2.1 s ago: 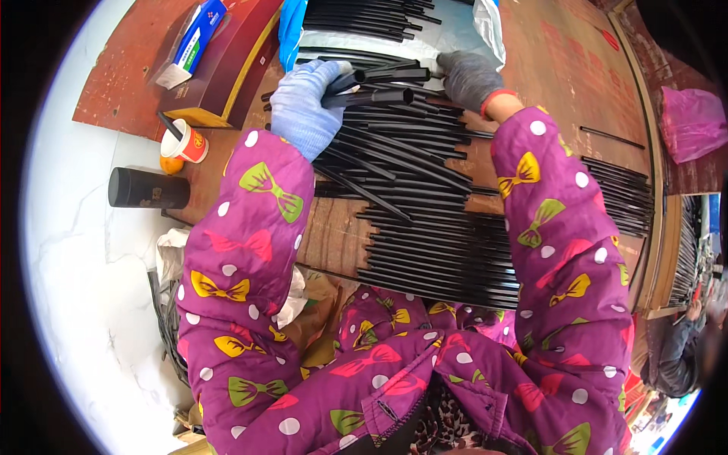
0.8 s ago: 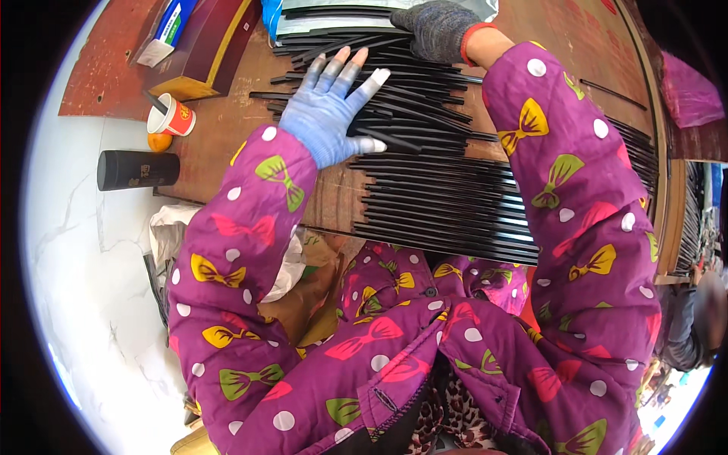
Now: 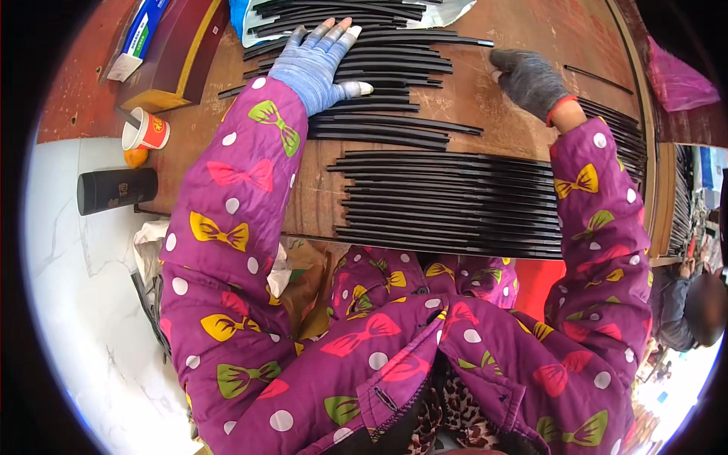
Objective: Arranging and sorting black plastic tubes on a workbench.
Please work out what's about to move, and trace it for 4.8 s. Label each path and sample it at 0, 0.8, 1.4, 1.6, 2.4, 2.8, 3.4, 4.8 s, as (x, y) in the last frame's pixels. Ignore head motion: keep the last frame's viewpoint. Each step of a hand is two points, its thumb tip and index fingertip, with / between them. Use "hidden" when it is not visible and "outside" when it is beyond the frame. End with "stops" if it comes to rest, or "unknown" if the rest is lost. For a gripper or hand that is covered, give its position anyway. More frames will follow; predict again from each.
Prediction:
pile of thick black tubes: (364, 80) (356, 72) (347, 75) (337, 80) (330, 59) stops
thick black tube: (432, 39) (508, 51) (390, 13) (386, 5) (511, 58) (406, 119) (358, 126) (384, 137)
left hand: (361, 85)/(357, 27) (345, 84)/(329, 34) (320, 95)/(299, 49) (255, 72)/(221, 60) (336, 107)/(332, 61) (381, 108)/(377, 81) (344, 143)/(356, 121) (396, 140)/(394, 121)
right hand: (502, 75)/(494, 56) (518, 106)/(513, 102) (438, 58)/(442, 64) (433, 41)/(439, 45) (532, 149)/(520, 140) (461, 201)/(445, 194) (400, 255)/(395, 252) (589, 160)/(587, 148)

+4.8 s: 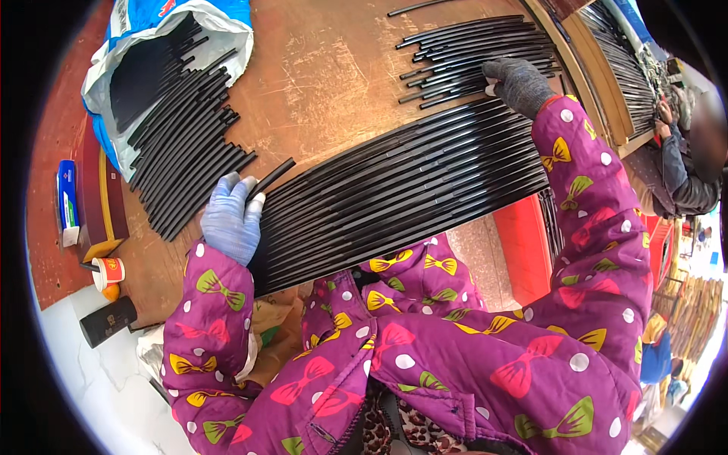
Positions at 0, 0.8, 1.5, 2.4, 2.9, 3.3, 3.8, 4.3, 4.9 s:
thick black tube: (245, 199) (242, 198) (239, 215) (260, 221) (252, 231) (250, 237) (261, 241) (250, 248) (261, 245)
thin glossy black tube: (483, 90) (488, 85) (459, 107) (457, 173) (460, 184) (434, 184) (433, 189) (408, 178) (414, 184)
left hand: (256, 196)/(248, 180) (250, 198)/(247, 181) (249, 217)/(248, 198) (276, 225)/(274, 207) (261, 238)/(263, 219) (272, 236)/(270, 218) (277, 241)/(281, 225) (265, 246)/(265, 231) (285, 248)/(282, 234)
right hand: (498, 85)/(489, 73) (496, 83)/(485, 69) (464, 115)/(441, 101) (450, 180)/(433, 169) (435, 194)/(421, 181) (442, 192)/(429, 179) (440, 196)/(424, 182) (491, 142)/(489, 103) (490, 159)/(473, 157)

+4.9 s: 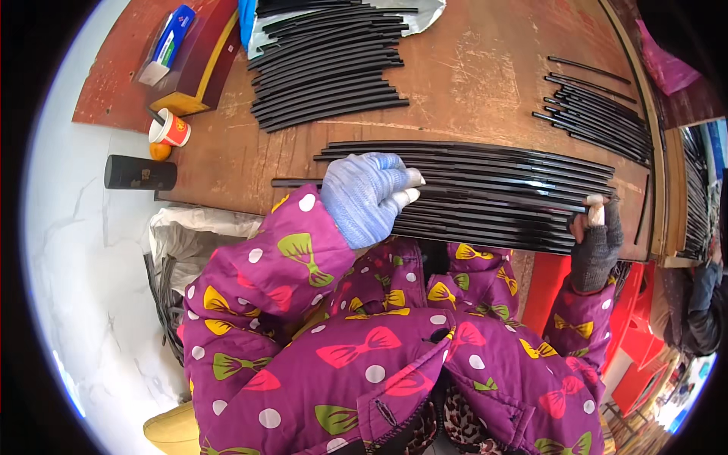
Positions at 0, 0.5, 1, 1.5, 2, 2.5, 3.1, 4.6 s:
thick black tube: (366, 184) (377, 175) (355, 179) (387, 193) (383, 198) (383, 200) (391, 176) hidden
thin glossy black tube: (529, 201) (516, 197) (515, 200) (531, 209) (531, 210) (553, 213) (535, 183) hidden
thick black tube: hidden hidden hidden hidden (346, 111) (346, 111) (345, 109) (366, 163)
thin glossy black tube: hidden hidden hidden hidden hidden hidden (610, 149) (541, 176)
left hand: (411, 195)/(415, 181) (406, 186)/(401, 171) (339, 188)/(345, 175) (337, 185)/(344, 188) (332, 194)/(334, 186) (305, 196)/(307, 189) (328, 123)/(328, 107) (355, 171)/(363, 156)
right hand: (600, 208)/(585, 202) (586, 209)/(573, 201) (599, 218)/(585, 205) (599, 218)/(590, 208) (598, 218)/(589, 212) (628, 217)/(621, 210) (607, 151)/(607, 141) (525, 183)/(522, 159)

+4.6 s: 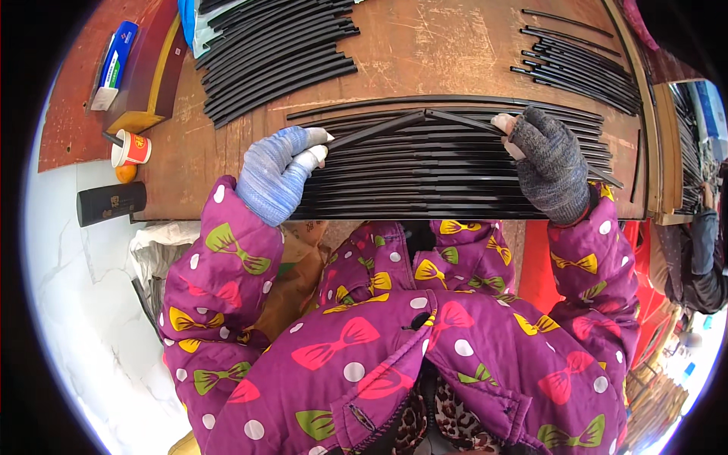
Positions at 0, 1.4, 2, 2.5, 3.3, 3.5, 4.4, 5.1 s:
thick black tube: (328, 146) (346, 173) (331, 169) (318, 186) (369, 171) (374, 167) hidden hidden
thin glossy black tube: (526, 138) (521, 162) (507, 158) (500, 166) (532, 170) (550, 169) hidden hidden
thick black tube: hidden hidden hidden hidden (294, 91) (294, 91) (289, 87) (291, 116)
left hand: (319, 155)/(325, 138) (358, 178)/(363, 162) (346, 174)/(344, 160) (320, 185)/(317, 174) (291, 183)/(296, 181) (277, 179)/(284, 174) (287, 100)/(287, 84) (291, 123)/(288, 99)
right hand: (508, 146)/(501, 121) (569, 136)/(564, 133) (573, 157)/(556, 155) (584, 167)/(571, 163) (604, 179)/(596, 169) (633, 180)/(619, 163) (582, 101)/(584, 95) (583, 108)/(570, 83)

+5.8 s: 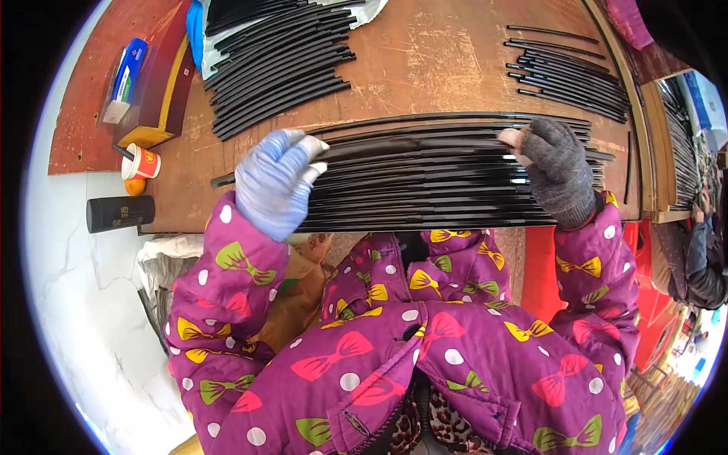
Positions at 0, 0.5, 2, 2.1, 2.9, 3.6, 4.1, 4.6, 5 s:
thick black tube: (316, 156) (327, 172) (329, 182) (327, 186) (352, 187) hidden hidden hidden hidden
thin glossy black tube: (518, 141) (483, 146) (491, 171) (489, 173) (513, 173) hidden hidden hidden hidden
thick black tube: hidden hidden hidden hidden hidden (282, 108) (290, 105) (265, 114) (302, 153)
thin glossy black tube: hidden hidden hidden hidden hidden hidden (583, 105) (568, 133) (533, 155)
left hand: (318, 167)/(319, 145) (318, 182)/(319, 162) (308, 192)/(310, 181) (305, 196)/(308, 185) (294, 198)/(296, 192) (261, 168)/(258, 161) (287, 123)/(286, 111) (250, 125)/(253, 109) (297, 155)/(303, 141)
right hand: (523, 153)/(510, 133) (551, 116)/(562, 90) (581, 171)/(564, 162) (580, 174)/(563, 164) (596, 163)/(584, 161) (608, 135)/(612, 135) (578, 108)/(578, 101) (527, 129)/(522, 106) (509, 159)/(495, 132)

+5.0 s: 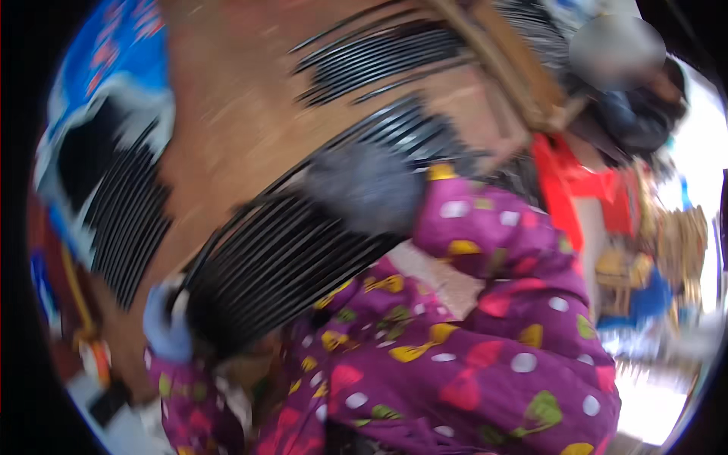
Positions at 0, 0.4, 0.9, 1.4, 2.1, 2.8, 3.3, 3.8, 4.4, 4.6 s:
thick black tube: (182, 290) (199, 282) (213, 290) (207, 287) (223, 293) (230, 298) (238, 295) (243, 294) (232, 271) hidden
thin glossy black tube: (364, 176) (370, 184) (377, 180) (375, 182) (378, 189) (358, 211) (371, 194) (380, 192) (395, 166) hidden
left hand: (180, 293)/(178, 279) (202, 293)/(197, 277) (211, 301)/(209, 281) (208, 297)/(203, 281) (225, 299)/(218, 284) (234, 308)/(230, 294) (205, 324)/(203, 313) (204, 326)/(204, 316) (183, 308)/(182, 302) (151, 278)/(145, 269)
right hand: (340, 197)/(313, 181) (351, 211)/(321, 195) (356, 199)/(326, 193) (354, 203)/(323, 201) (348, 218)/(319, 213) (356, 217)/(346, 210) (395, 177)/(381, 180) (411, 181)/(395, 178) (493, 112)/(492, 107) (441, 86)/(435, 75)

